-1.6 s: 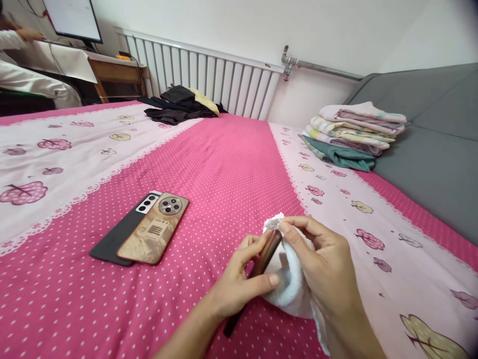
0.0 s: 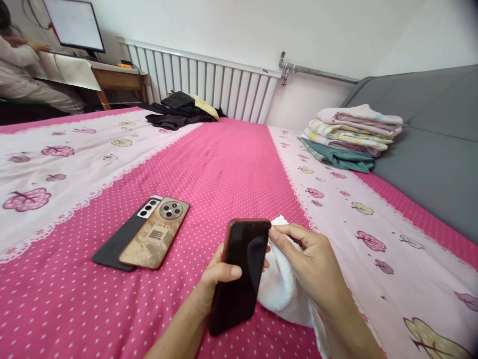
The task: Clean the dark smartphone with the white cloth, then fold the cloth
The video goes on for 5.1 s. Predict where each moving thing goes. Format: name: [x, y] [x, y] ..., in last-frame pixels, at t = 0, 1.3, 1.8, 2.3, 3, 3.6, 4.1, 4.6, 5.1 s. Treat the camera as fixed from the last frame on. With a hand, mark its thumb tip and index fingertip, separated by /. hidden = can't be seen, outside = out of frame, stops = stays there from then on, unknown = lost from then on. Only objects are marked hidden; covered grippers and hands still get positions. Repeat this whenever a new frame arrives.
left hand: [240, 270]/[259, 248] [225, 254]/[259, 254] stops
right hand: [273, 231]/[263, 229] [266, 236]/[258, 242] [266, 236]/[264, 253] stops

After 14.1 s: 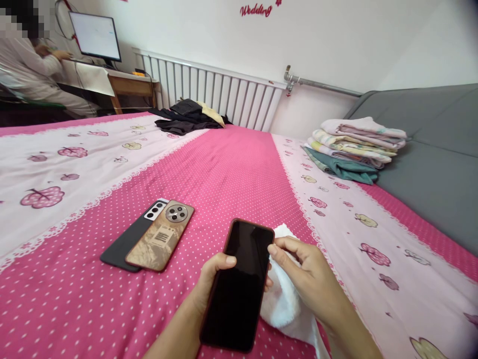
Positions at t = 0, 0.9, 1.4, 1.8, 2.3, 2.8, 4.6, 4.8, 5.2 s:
dark smartphone: [238, 285] [238, 286] [237, 286] [237, 285] [238, 286] [237, 284] outside outside outside
white cloth: [285, 294] [285, 294] [285, 295] [286, 295] [286, 296] [286, 295] outside outside [285, 343]
left hand: [232, 258]/[265, 264] [230, 257]/[264, 262] [232, 258]/[265, 265] [231, 257]/[264, 263] [231, 258]/[264, 264] [232, 257]/[265, 266] outside/[204, 334] unknown
right hand: [270, 245]/[273, 263] [270, 246]/[270, 263] [271, 246]/[271, 264] [270, 244]/[273, 264] [271, 246]/[272, 263] [270, 244]/[272, 263] outside outside outside

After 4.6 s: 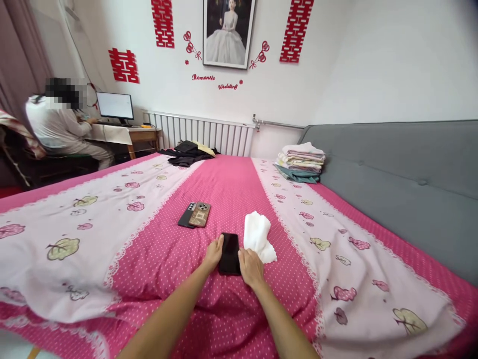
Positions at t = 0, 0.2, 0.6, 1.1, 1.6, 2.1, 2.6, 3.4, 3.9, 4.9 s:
right hand: [242, 252]/[238, 254] [243, 257]/[239, 251] [243, 258]/[236, 251] [244, 257]/[237, 250] [248, 256]/[244, 247] [237, 254]/[234, 253] [236, 259]/[235, 259] [238, 270]/[231, 265] [235, 267]/[230, 266] [223, 253]/[218, 253]

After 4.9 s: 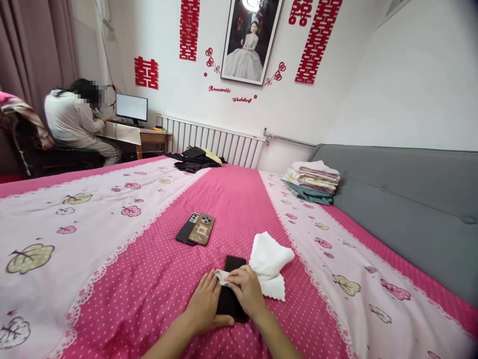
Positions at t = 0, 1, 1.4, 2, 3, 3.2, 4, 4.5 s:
dark smartphone: [232, 291] [234, 289] [234, 289] [234, 286] [235, 283] [233, 281] [232, 293] [233, 292]
white cloth: [270, 263] [273, 261] [274, 260] [274, 266] [273, 279] [271, 281] [273, 275] [279, 276]
left hand: [236, 326]/[228, 279] [239, 323]/[225, 277] [239, 323]/[224, 277] [237, 322]/[224, 276] [233, 325]/[226, 277] [227, 325]/[227, 278] [230, 321]/[226, 273] [232, 318]/[227, 277]
right hand: [227, 281]/[222, 280] [243, 257]/[240, 257] [248, 264]/[246, 257] [248, 298]/[242, 283] [235, 314]/[226, 323] [228, 310]/[218, 315] [230, 274]/[223, 272] [241, 262]/[237, 260]

